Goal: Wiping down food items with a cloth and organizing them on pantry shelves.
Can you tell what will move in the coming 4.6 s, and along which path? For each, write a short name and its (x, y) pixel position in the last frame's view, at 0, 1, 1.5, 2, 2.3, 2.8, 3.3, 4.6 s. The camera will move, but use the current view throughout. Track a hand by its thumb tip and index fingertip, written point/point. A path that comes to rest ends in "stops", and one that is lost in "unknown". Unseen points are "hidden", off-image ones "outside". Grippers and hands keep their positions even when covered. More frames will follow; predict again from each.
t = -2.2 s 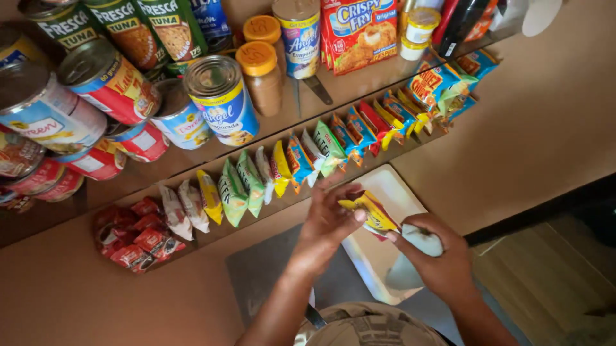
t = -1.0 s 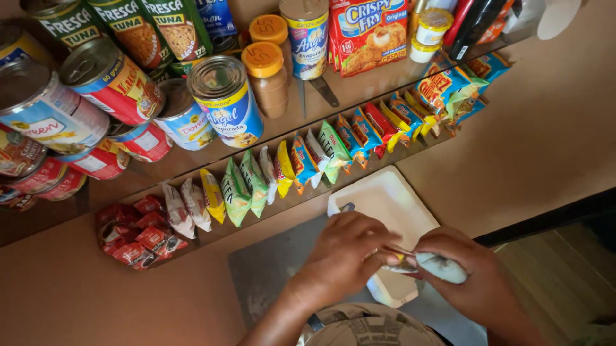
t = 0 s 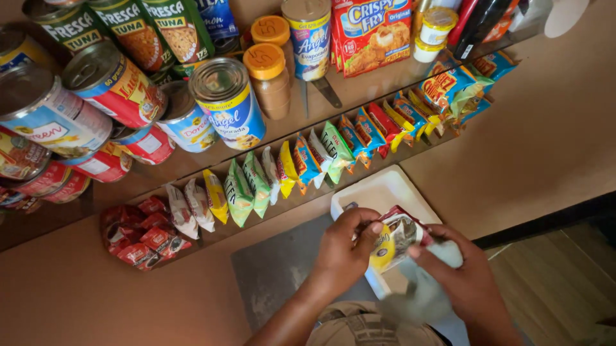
yellow and maroon oyster sauce sachets: (394, 239) (388, 250) (397, 248) (407, 248) (399, 242) (418, 251) (411, 243) (400, 243)
light blue cloth: (435, 264) (434, 256) (435, 253) (461, 255) (489, 253) (454, 250) (469, 249) (454, 260)
left hand: (380, 225)/(376, 220) (391, 233)/(384, 224) (401, 235)/(396, 233) (396, 239)/(396, 235) (384, 233)/(387, 230) (412, 247)/(413, 244) (395, 236)/(392, 227) (385, 218)/(395, 215)
right hand: (414, 252)/(418, 236) (409, 252)/(410, 244) (410, 247)/(412, 236) (431, 260)/(430, 230) (462, 249)/(453, 227) (428, 251)/(428, 241) (439, 239)/(440, 234) (427, 245)/(427, 243)

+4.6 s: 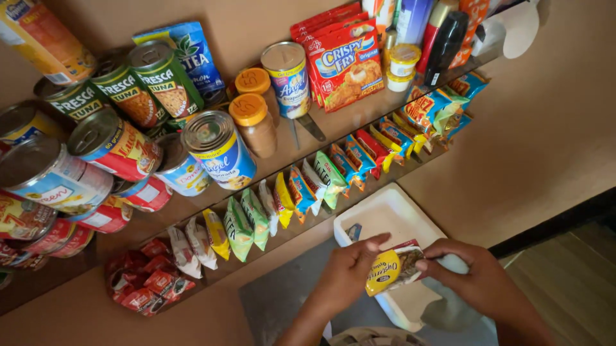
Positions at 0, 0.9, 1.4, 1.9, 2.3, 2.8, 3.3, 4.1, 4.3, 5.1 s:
yellow and maroon oyster sauce sachets: (396, 267) (389, 251) (399, 260) (397, 259) (393, 262) (391, 268) (392, 263) (388, 238) (372, 210) (211, 56)
light blue cloth: (450, 279) (442, 279) (446, 283) (455, 295) (450, 290) (445, 289) (446, 265) (444, 255) (436, 239) (288, 82)
left hand: (377, 245)/(387, 240) (401, 284)/(383, 231) (386, 256)/(394, 246) (359, 243)/(381, 260) (394, 281)/(383, 256) (394, 289)/(381, 266) (390, 271)/(382, 259) (365, 246)/(359, 235) (349, 223)/(337, 216) (213, 173)/(188, 159)
right hand: (422, 266)/(423, 265) (416, 263)/(415, 245) (423, 267)/(420, 250) (440, 264)/(433, 248) (432, 270)/(427, 254) (426, 268)/(424, 260) (421, 275)/(412, 241) (421, 242)/(419, 227) (407, 216)/(397, 193) (233, 43)/(240, 30)

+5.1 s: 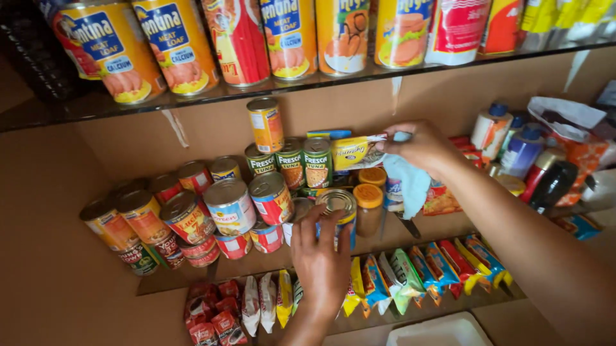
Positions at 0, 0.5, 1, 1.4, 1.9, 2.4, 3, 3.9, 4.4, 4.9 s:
yellow and maroon oyster sauce sachets: (359, 152) (350, 159) (347, 157) (345, 157) (339, 159) stops
light blue cloth: (407, 181) (407, 180) (400, 182) (398, 181) (374, 157) (331, 175) (361, 156) (424, 164) (444, 217) (433, 217)
green Fresca tuna can: (318, 162) (318, 162) (318, 162) (318, 162) (318, 162) (314, 179) (316, 155) (368, 165) (397, 203) (390, 201)
left hand: (347, 227)/(338, 212) (359, 222)/(330, 193) (361, 218)/(328, 185) (365, 224)/(329, 188) (364, 226)/(328, 188) (358, 227)/(319, 191) (353, 232)/(322, 220) (357, 234)/(333, 218) stops
right hand: (377, 148)/(382, 141) (369, 159)/(373, 147) (364, 156)/(373, 147) (364, 156)/(372, 146) (365, 170)/(343, 142) (328, 187)/(304, 166) (314, 152)/(310, 132) (366, 162)/(362, 137) (397, 206)/(403, 186) (388, 204)/(397, 186)

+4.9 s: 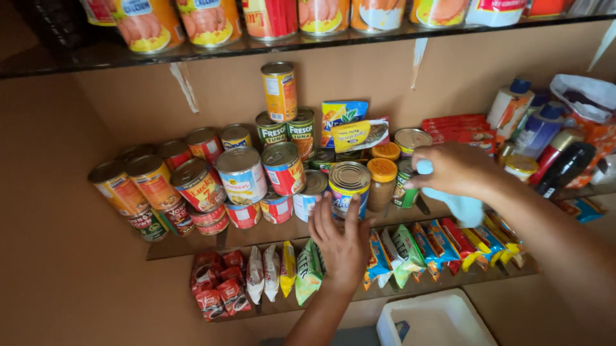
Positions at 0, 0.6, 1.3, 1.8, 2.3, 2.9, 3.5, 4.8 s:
yellow and maroon oyster sauce sachets: (360, 135) (357, 139) (343, 140) (344, 144) (341, 155) stops
light blue cloth: (456, 203) (408, 155) (387, 155) (395, 154) (412, 146) (477, 315) outside outside
left hand: (371, 217)/(354, 196) (367, 222)/(350, 199) (365, 223)/(348, 200) (364, 224)/(348, 201) (370, 226)/(353, 202) (477, 327)/(462, 290) outside outside
right hand: (408, 188)/(418, 169) (375, 127)/(369, 119) (357, 137)/(356, 123) (362, 138)/(361, 115) (375, 126)/(382, 111) (474, 316)/(470, 278) outside outside

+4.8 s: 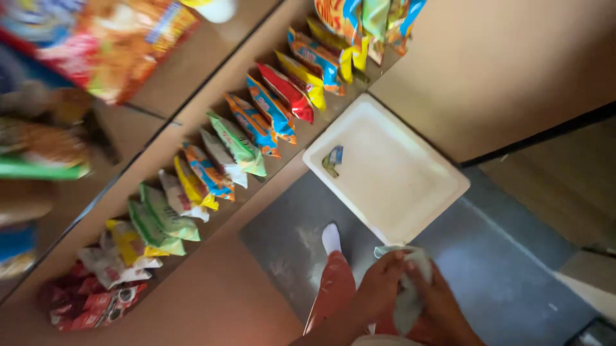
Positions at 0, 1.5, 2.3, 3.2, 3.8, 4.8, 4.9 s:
light blue cloth: (410, 285) (394, 212) (380, 249) (371, 280) (334, 304) (338, 240) (339, 243)
green and orange Tang sachet: hidden hidden hidden (350, 242) (296, 299) (286, 272) (284, 269)
left hand: (402, 261)/(410, 257) (345, 205)/(335, 194) (375, 240)/(381, 237) (340, 286)/(340, 280) (248, 283)/(290, 284) (271, 328)/(277, 297) (271, 323)/(275, 294)
right hand: (407, 269)/(407, 252) (391, 207)/(395, 203) (377, 256)/(379, 221) (358, 280)/(356, 250) (317, 300)/(319, 280) (321, 234)/(329, 219) (325, 229)/(332, 214)

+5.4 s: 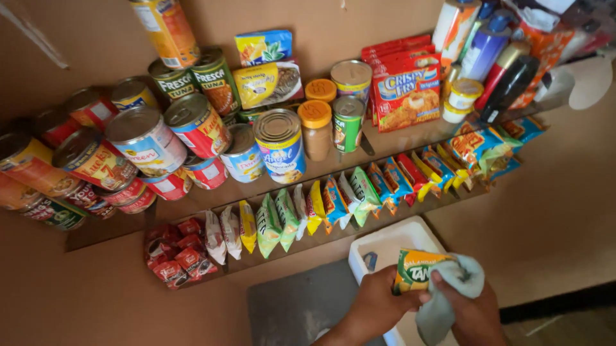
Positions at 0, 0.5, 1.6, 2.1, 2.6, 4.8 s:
light blue cloth: (449, 290) (476, 282) (467, 289) (469, 293) (465, 296) (454, 282)
green and orange Tang sachet: (420, 273) (428, 283) (426, 273) (425, 272) (426, 279) (410, 293)
left hand: (427, 295)/(419, 284) (431, 298)/(429, 288) (416, 277)/(410, 273) (404, 271)/(404, 271) (408, 278)/(401, 276) (412, 300)/(405, 286)
right hand: (437, 275)/(442, 259) (472, 266)/(476, 255) (448, 277)/(453, 264) (456, 279)/(460, 266) (450, 289)/(454, 270) (439, 314)/(446, 284)

